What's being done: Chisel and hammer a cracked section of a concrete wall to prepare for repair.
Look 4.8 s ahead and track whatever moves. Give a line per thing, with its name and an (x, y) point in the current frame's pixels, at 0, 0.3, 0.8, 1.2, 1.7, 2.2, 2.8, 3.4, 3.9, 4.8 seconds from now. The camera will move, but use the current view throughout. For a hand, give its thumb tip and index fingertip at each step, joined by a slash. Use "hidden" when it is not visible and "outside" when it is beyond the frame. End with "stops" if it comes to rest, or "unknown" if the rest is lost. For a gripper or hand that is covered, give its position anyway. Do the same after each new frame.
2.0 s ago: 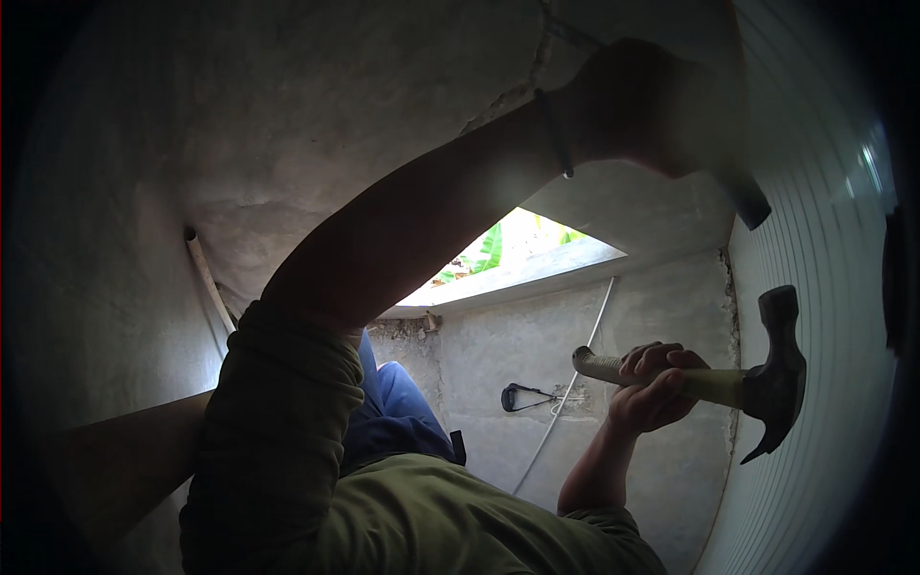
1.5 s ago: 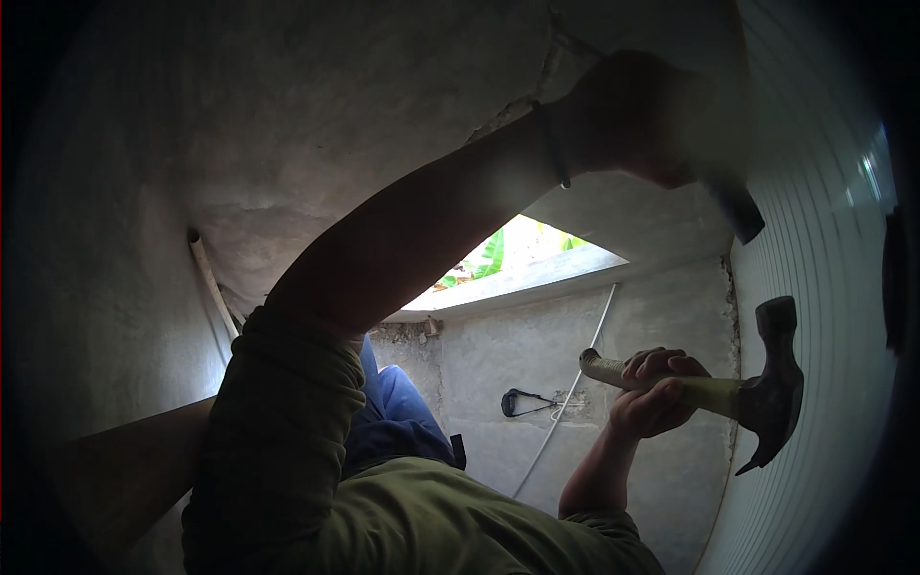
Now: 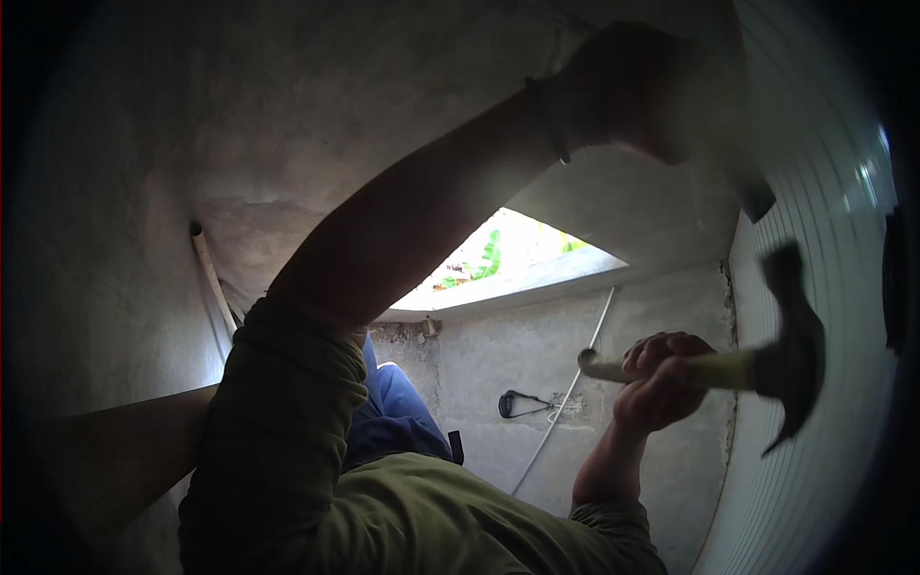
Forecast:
claw hammer with yellow-green handle: (714, 369) (693, 356) (691, 408) (717, 456) (713, 378) (715, 353) (723, 338) (701, 365) (691, 352) (695, 426)
dark chisel: (712, 139) (704, 142) (698, 153) (709, 148) (719, 145) (709, 124) (717, 115) (730, 119) (697, 162) (689, 173)
left hand: (704, 131)/(703, 102) (697, 136)/(687, 108) (694, 143)/(701, 116) (697, 136)/(708, 109) (713, 137)/(722, 108) (696, 114)/(690, 90) (719, 105)/(712, 80) (729, 122)/(724, 95) (692, 171)/(690, 146) (697, 181)/(698, 159)
right hand: (680, 379)/(680, 345) (669, 355)/(660, 343) (655, 395)/(658, 364) (705, 466)/(718, 397) (681, 367)/(684, 340) (690, 344)/(686, 321) (709, 332)/(695, 310) (687, 365)/(671, 336) (682, 356)/(661, 326) (690, 436)/(698, 374)

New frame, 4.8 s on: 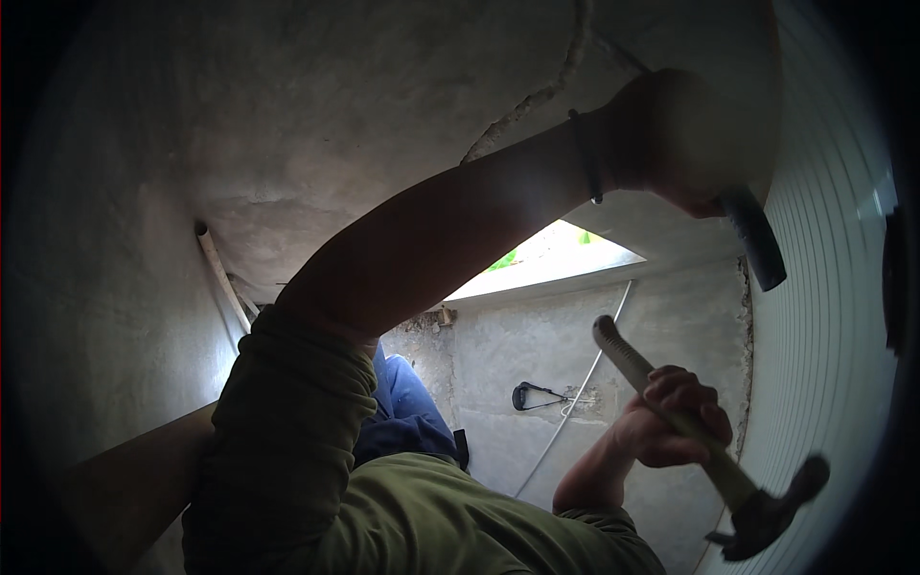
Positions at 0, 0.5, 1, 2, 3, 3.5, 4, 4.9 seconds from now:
claw hammer with yellow-green handle: (707, 454) (707, 441) (705, 405) (722, 440) (691, 390) (705, 392) (720, 399) (736, 380)
dark chisel: (722, 181) (729, 185) (729, 185) (718, 178) (723, 171) (735, 187) (759, 148) (755, 140)
left hand: (729, 190)/(733, 167) (731, 183)/(735, 164) (721, 178)/(723, 162) (704, 166)/(724, 145) (719, 165)/(717, 136) (735, 177)/(733, 147) (775, 152)/(768, 117) (754, 139)/(754, 111)
right hand: (701, 464)/(716, 398) (697, 444)/(702, 387) (682, 396)/(682, 364) (702, 440)/(707, 386) (672, 389)/(669, 356) (683, 389)/(679, 347) (701, 401)/(702, 345) (712, 371)/(705, 332)

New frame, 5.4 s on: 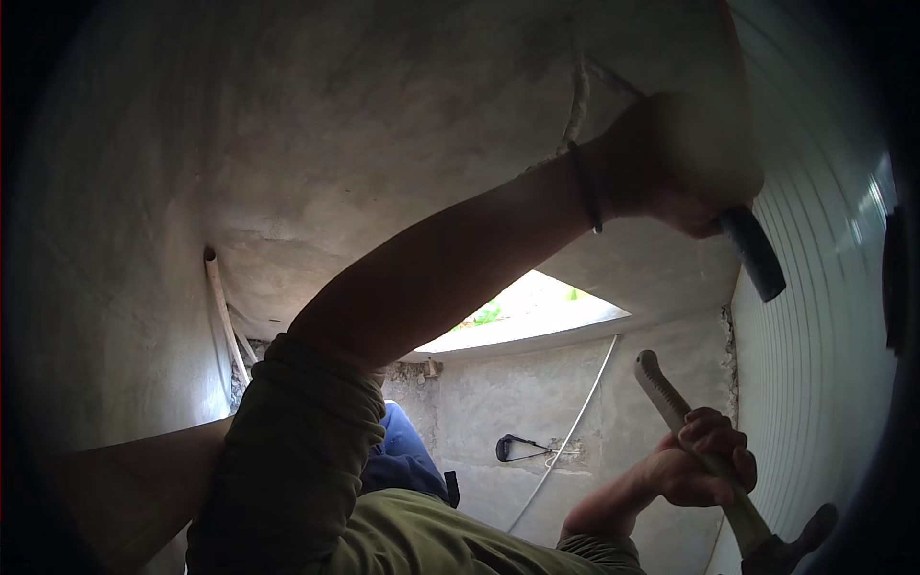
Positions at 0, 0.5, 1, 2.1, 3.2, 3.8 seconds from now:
claw hammer with yellow-green handle: (719, 476) (716, 403) (702, 409) (695, 493) (663, 427) (530, 382)
dark chisel: (717, 196) (727, 191) (726, 193) (721, 196) (680, 231) (522, 347)
left hand: (724, 206)/(724, 186) (726, 190)/(722, 171) (722, 187)/(725, 168) (702, 190)/(720, 157) (686, 233)/(689, 213) (563, 366)/(531, 336)
right hand: (721, 502)/(748, 435) (705, 416)/(698, 378) (674, 399)/(668, 376) (687, 470)/(690, 425) (635, 404)/(631, 392) (506, 369)/(507, 354)

